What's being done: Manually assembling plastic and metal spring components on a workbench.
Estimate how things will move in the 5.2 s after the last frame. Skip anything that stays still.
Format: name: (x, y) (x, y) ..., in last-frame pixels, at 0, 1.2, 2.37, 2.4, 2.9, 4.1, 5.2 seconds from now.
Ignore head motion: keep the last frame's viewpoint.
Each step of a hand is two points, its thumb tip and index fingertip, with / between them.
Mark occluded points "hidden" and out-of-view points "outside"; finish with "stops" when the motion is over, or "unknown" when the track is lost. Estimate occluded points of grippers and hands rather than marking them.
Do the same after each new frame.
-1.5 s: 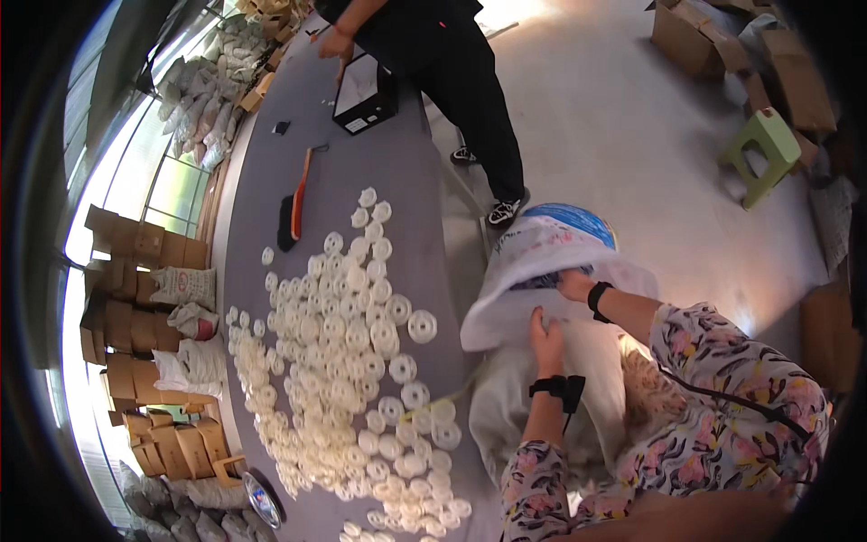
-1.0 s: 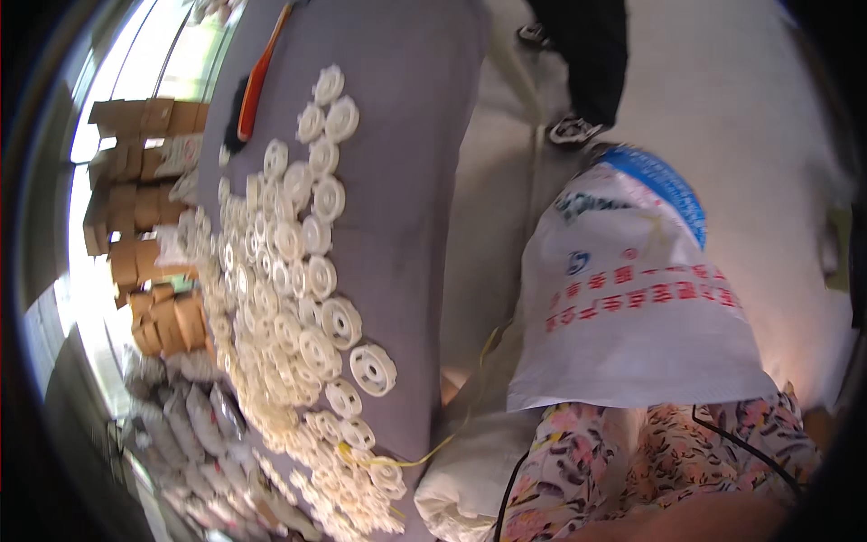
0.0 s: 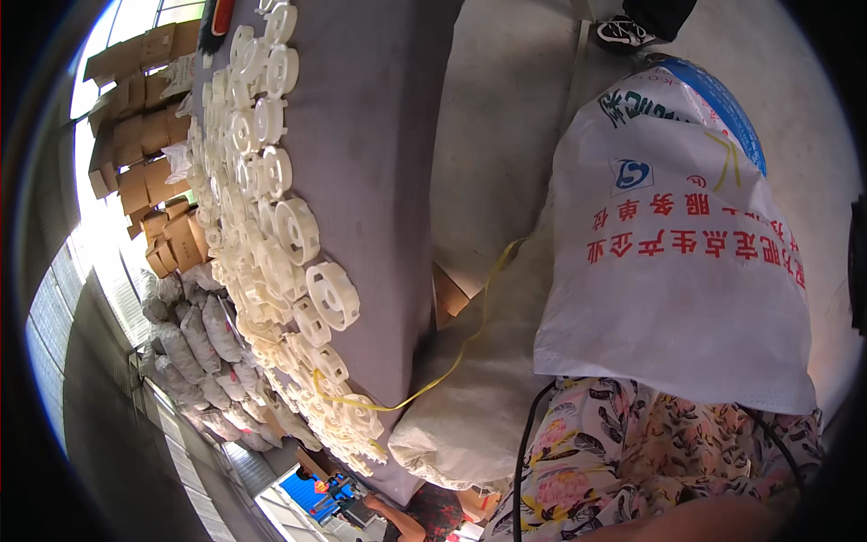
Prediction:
white printed woven sack: (677, 244) (544, 532) stops
large bunch of metal springs: hidden (723, 262) (306, 468) (292, 454) (295, 352) (304, 353) (304, 353)
small bunch of metal springs: hidden hidden hidden hidden hidden (323, 416) (322, 435)
left hand: (698, 182)/(688, 168) (734, 270)/(707, 236) (305, 502)/(271, 486) (294, 483)/(263, 468) (280, 361)/(274, 334) (354, 427)/(334, 415) (369, 472)/(354, 467)
right hand: (679, 151)/(686, 143) (771, 246)/(748, 222) (315, 511)/(316, 473) (297, 493)/(301, 459) (258, 375)/(272, 338) (316, 419)/(323, 406) (323, 439)/(321, 429)

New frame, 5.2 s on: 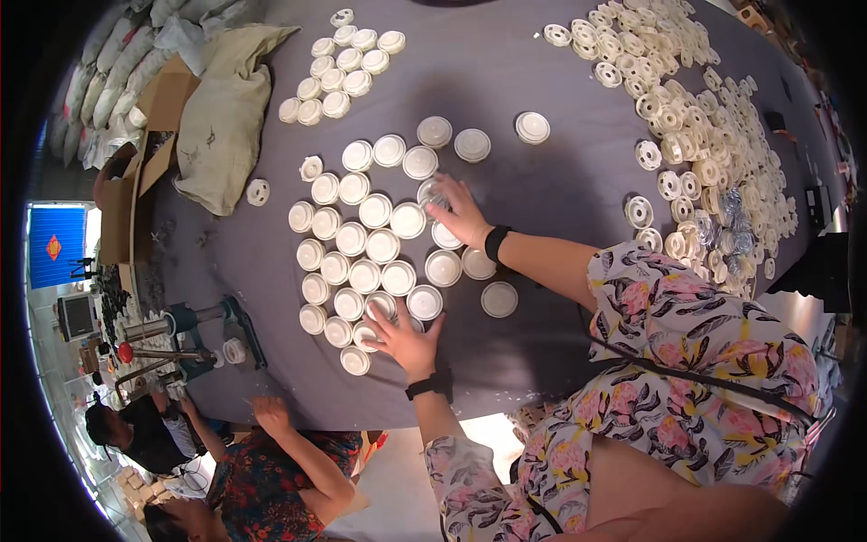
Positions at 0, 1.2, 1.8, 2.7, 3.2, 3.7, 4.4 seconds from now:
small bunch of metal springs: (433, 196) (610, 239) (632, 284) (658, 307) (664, 295) (684, 275) (667, 265)
white plastic cap: hidden hidden (594, 236) (627, 244) stops
round white plastic base: (642, 208) (642, 208) (642, 208) (642, 208) (642, 208) (642, 208) (624, 210)
left hand: (446, 317)/(403, 293) (310, 174)/(302, 167) (581, 235)/(581, 212) (663, 318)/(652, 316) (666, 311)/(657, 306) (667, 280)/(661, 317) (624, 216)/(592, 202)
right hand: (434, 204)/(440, 185) (622, 230)/(617, 225) (642, 282)/(629, 280) (668, 288)/(654, 294) (673, 276)/(662, 277) (681, 269)/(675, 267) (667, 256)/(657, 261)

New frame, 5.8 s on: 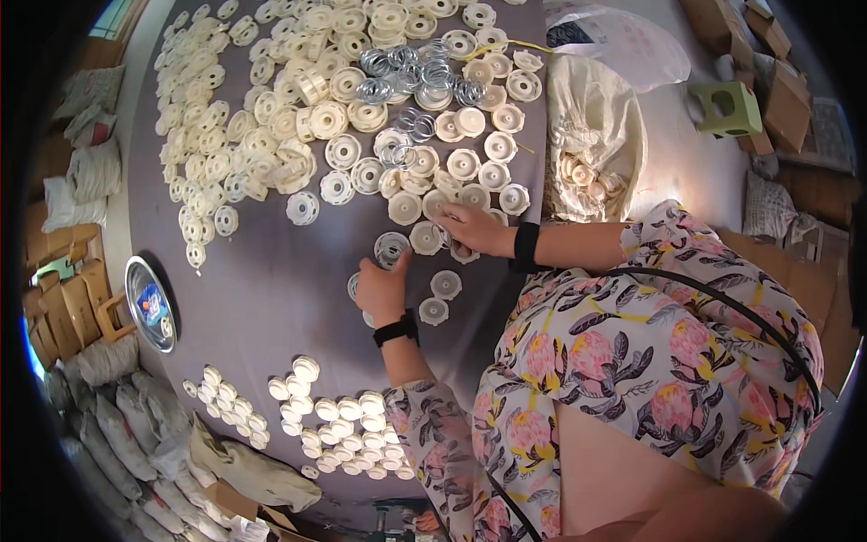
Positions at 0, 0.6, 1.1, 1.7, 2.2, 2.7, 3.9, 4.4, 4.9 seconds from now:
round white plastic base: (337, 187) (337, 187) (368, 213) (348, 274) (309, 290) (305, 297) stops
round white plastic base: (302, 207) (302, 207) (302, 207) (302, 207) (302, 207) (322, 218) (359, 250) (353, 258) (331, 276)
round white plastic base: (367, 175) (367, 175) (367, 175) (367, 175) (367, 175) (367, 175) (367, 175) (382, 172) (352, 204)
left hand: (402, 251)/(377, 268) (367, 215)/(342, 201) (348, 252)/(324, 247) (352, 273)/(322, 271) (337, 287)/(301, 283) (339, 222)/(305, 201) (376, 250)/(345, 241) (371, 267)/(335, 257) (377, 227)/(352, 213)
right hand: (439, 215)/(440, 225) (425, 205)/(434, 218) (380, 231)/(372, 216) (335, 247)/(340, 275) (370, 216)/(367, 201) (429, 169)/(419, 153) (378, 165)/(384, 162) (393, 172)/(393, 167) (431, 136)/(419, 124)

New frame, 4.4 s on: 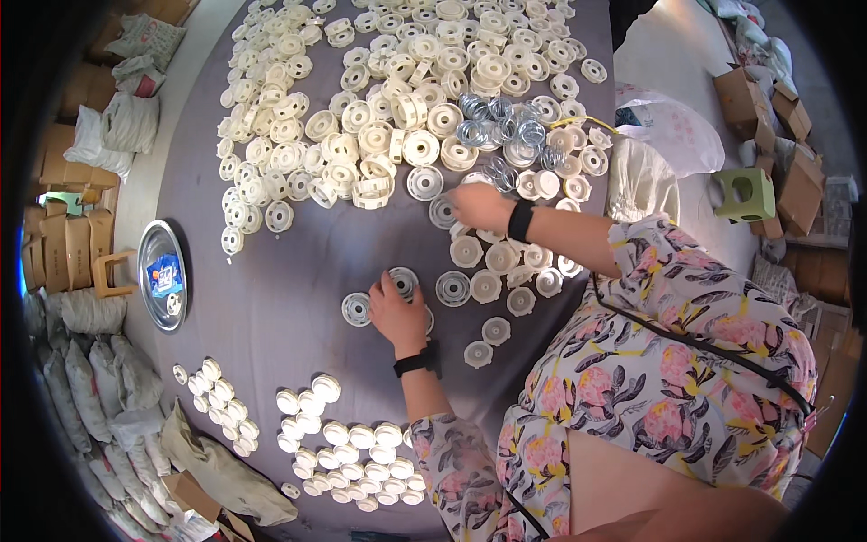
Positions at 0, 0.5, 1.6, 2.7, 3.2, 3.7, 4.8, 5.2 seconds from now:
round white plastic base: (402, 283) (381, 293) stops
round white plastic base: (444, 211) (417, 234) (440, 321) hidden hidden (441, 323) stops
round white plastic base: hidden (469, 194) (469, 194) (469, 194) (463, 197) (397, 311) (387, 354) (382, 361)
left hand: (413, 295)/(382, 279) (431, 259)/(411, 242) (455, 335)/(447, 333) (460, 312)/(450, 296) (465, 206)/(445, 191) (402, 311)/(385, 313) (381, 358)/(370, 354) (422, 339)/(402, 326)
right hand: (451, 214)/(450, 209) (493, 189)/(484, 177) (486, 202)/(484, 196) (484, 177)/(473, 161) (493, 177)/(492, 183) (483, 237)/(487, 247) (450, 340)/(453, 339) (464, 322)/(466, 320)

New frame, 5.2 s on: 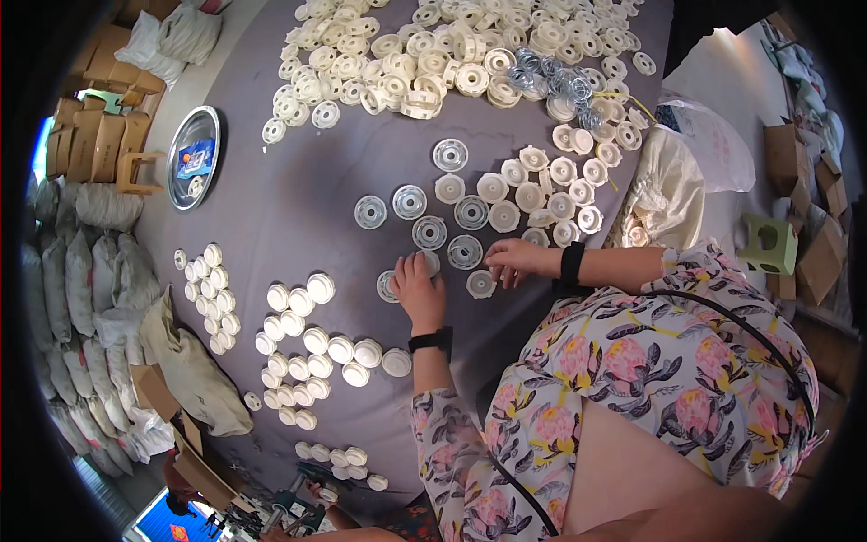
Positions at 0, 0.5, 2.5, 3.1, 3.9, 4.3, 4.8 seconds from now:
white plastic cap: (427, 263) (390, 285) (395, 294) stops
round white plastic base: (370, 211) (370, 211) (373, 233) stops
white plastic cap: (450, 188) (450, 188) (450, 188) (450, 187) (453, 190) (486, 230) (399, 207)
left hand: (438, 274)/(421, 251) (397, 287)/(374, 276) (385, 237)/(360, 225) (449, 206)/(446, 177) (453, 191)/(441, 184) (497, 237)/(484, 218) (410, 212)/(391, 190)
right hand: (488, 260)/(488, 263) (487, 264)/(486, 267) (493, 250)/(492, 253) (517, 256)/(513, 258) (519, 238)/(513, 242) (483, 208)/(470, 220) (492, 201)/(485, 208)

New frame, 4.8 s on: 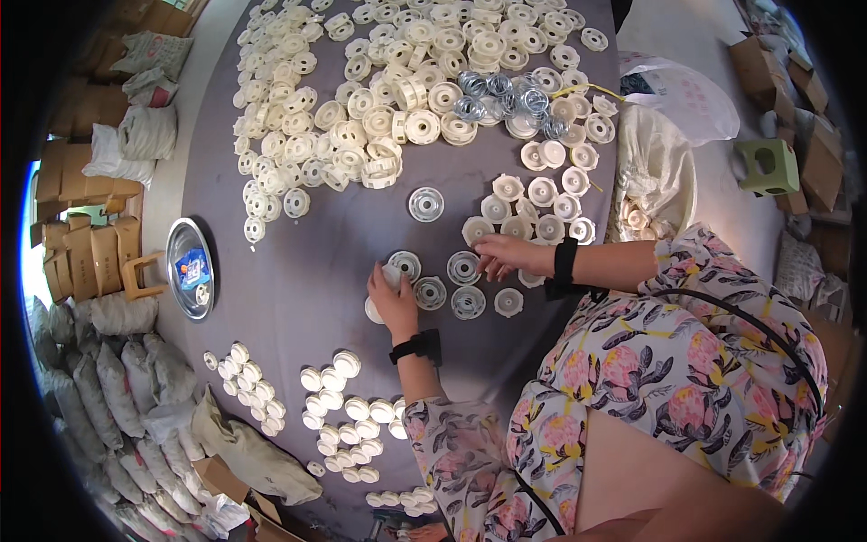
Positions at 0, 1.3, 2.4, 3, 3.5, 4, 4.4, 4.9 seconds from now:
white plastic cap: (412, 354) (412, 354) (394, 371) (400, 365) stops
white plastic cap: (390, 278) (419, 267) stops
small bunch of metal springs: hidden hidden (549, 113) (564, 113) (596, 188) (572, 220) (565, 233) (558, 229)
white plastic cap: hidden hidden hidden (531, 121) (520, 135) (430, 254) (410, 288) (409, 293)
left hand: (403, 276)/(378, 261) (504, 290)/(480, 272) (403, 371)/(379, 374) (507, 231)/(496, 205) (520, 156)/(518, 132) (436, 264)/(429, 247) (442, 271)/(430, 258) (525, 139)/(517, 124)
right hand: (476, 247)/(472, 250) (558, 150)/(558, 157) (546, 129)/(547, 111) (573, 100)/(556, 103) (605, 172)/(584, 175) (580, 194)/(555, 201) (564, 207)/(547, 217) (561, 201)/(540, 211)

